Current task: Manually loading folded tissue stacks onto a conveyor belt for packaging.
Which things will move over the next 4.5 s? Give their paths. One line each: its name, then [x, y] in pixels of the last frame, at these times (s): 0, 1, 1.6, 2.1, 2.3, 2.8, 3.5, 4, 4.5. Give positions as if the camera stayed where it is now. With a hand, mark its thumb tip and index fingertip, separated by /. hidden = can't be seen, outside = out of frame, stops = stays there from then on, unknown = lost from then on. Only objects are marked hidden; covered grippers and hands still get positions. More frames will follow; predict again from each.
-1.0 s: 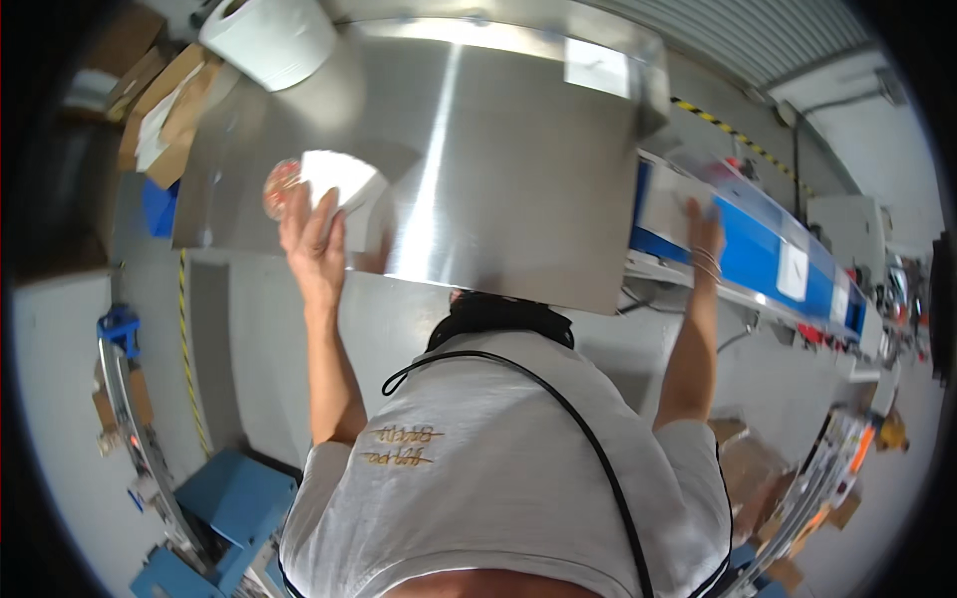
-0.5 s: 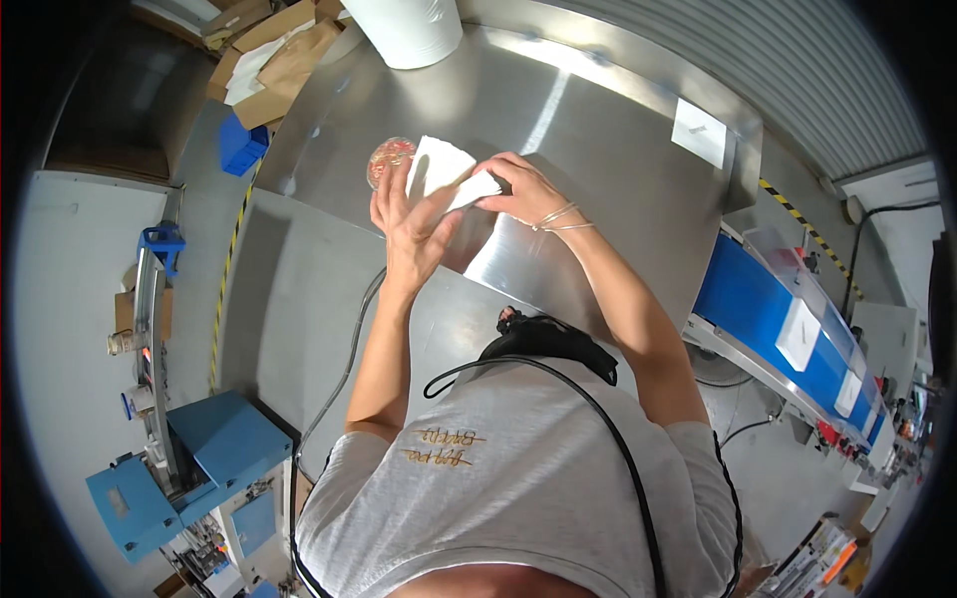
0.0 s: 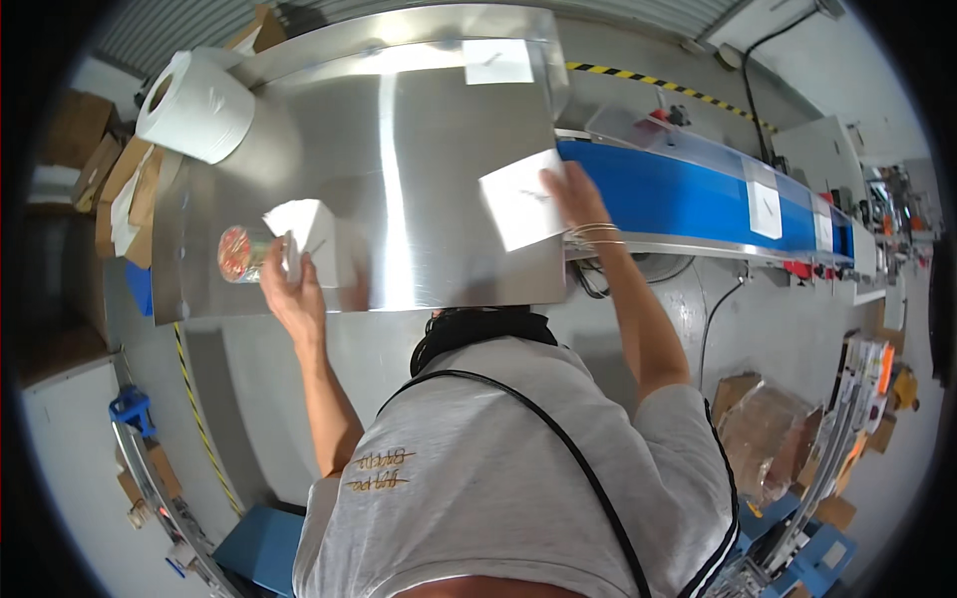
white folded tissue stack: [523, 199] [786, 217] [786, 217] [786, 217] [786, 217] [786, 217] hidden hidden hidden
white folded tissue stack: hidden [546, 240] [720, 198] [784, 216] [784, 216] [784, 216] hidden hidden hidden
white folded tissue stack: [304, 239] [492, 222] [502, 214] [636, 214] [667, 191] [747, 202] hidden hidden hidden
left hand: [307, 257]/[282, 236] [485, 265]/[502, 240] [471, 238]/[465, 218] [609, 205]/[608, 190] [614, 205]/[609, 176] [570, 244]/[570, 233] [520, 399]/[529, 394] [437, 543]/[445, 538] outside
right hand: [542, 176]/[552, 173] [530, 247]/[524, 208] [725, 187]/[741, 186] [639, 213]/[636, 190] [680, 180]/[675, 184] [710, 251]/[726, 256] [469, 404]/[468, 404] [384, 473]/[383, 467] [346, 490]/[343, 492]

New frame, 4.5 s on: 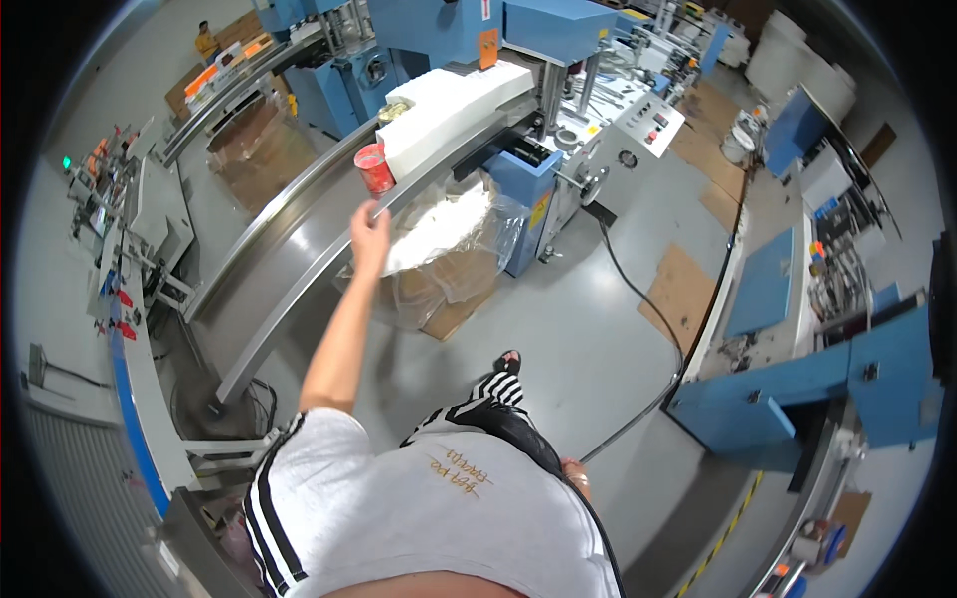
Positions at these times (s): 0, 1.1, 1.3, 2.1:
left hand: [386, 213]/[375, 206] [382, 205]/[355, 214] [471, 280]/[460, 282] [528, 311]/[526, 319]
right hand: [566, 460]/[568, 464] [645, 329]/[645, 332] [663, 330]/[662, 332] [620, 278]/[616, 280]

